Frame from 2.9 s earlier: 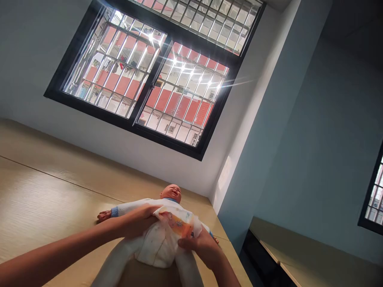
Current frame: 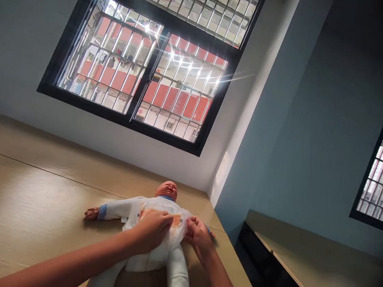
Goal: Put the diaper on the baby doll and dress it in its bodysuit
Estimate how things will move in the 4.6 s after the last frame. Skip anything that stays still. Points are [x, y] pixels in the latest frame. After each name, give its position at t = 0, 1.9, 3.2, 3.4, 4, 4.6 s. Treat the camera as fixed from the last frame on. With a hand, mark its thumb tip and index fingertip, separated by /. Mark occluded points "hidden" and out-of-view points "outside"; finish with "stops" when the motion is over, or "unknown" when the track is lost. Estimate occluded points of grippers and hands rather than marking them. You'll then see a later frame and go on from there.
left hand: [172, 227]/[169, 233] [182, 241]/[179, 239] [178, 239]/[184, 227] unknown
right hand: [187, 218]/[186, 220] [184, 238]/[191, 233] [175, 225]/[177, 223] [175, 227]/[177, 227] [174, 224]/[176, 230] [173, 224]/[174, 227]

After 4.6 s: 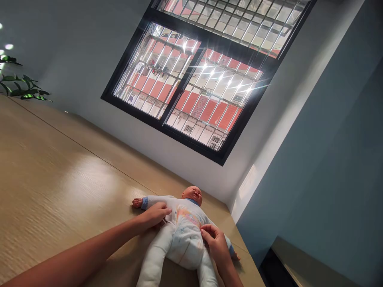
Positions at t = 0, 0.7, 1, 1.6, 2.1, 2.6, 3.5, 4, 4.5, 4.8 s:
white printed diaper: [186, 237] [185, 230] [185, 230] [188, 235] [188, 236] [185, 239] [186, 241] [186, 240] [182, 244] [180, 246]
right hand: [201, 230]/[201, 232] [175, 215]/[179, 212] [178, 211]/[182, 211] [182, 210]/[185, 210] [182, 210]/[183, 207] [181, 215]/[181, 211] [178, 214]/[177, 211] [175, 206]/[175, 207] [164, 218]/[165, 227] [166, 217]/[170, 229]

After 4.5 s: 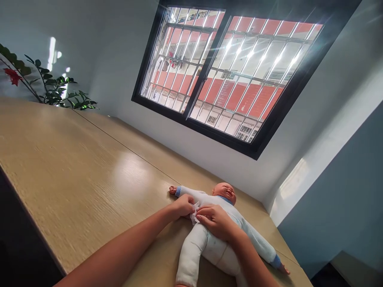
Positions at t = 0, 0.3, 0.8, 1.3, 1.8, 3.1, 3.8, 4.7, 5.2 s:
white printed diaper: [219, 246] [217, 247] [221, 250] [225, 247] [226, 247] [229, 246] [225, 245] [222, 244] [225, 243]
left hand: [194, 213]/[192, 206] [195, 209]/[190, 202] [206, 212]/[200, 206] [218, 220]/[216, 218] [221, 222]/[218, 219] [199, 228]/[217, 220] [213, 220]/[218, 221] [208, 216]/[211, 222] [207, 226]/[211, 225]
right hand: [199, 216]/[199, 225] [200, 215]/[205, 227] [199, 223]/[202, 232] [216, 214]/[209, 207] [223, 215]/[219, 209] [261, 251]/[258, 245] [238, 247]/[248, 254] [239, 249]/[249, 256] [244, 255]/[254, 265]

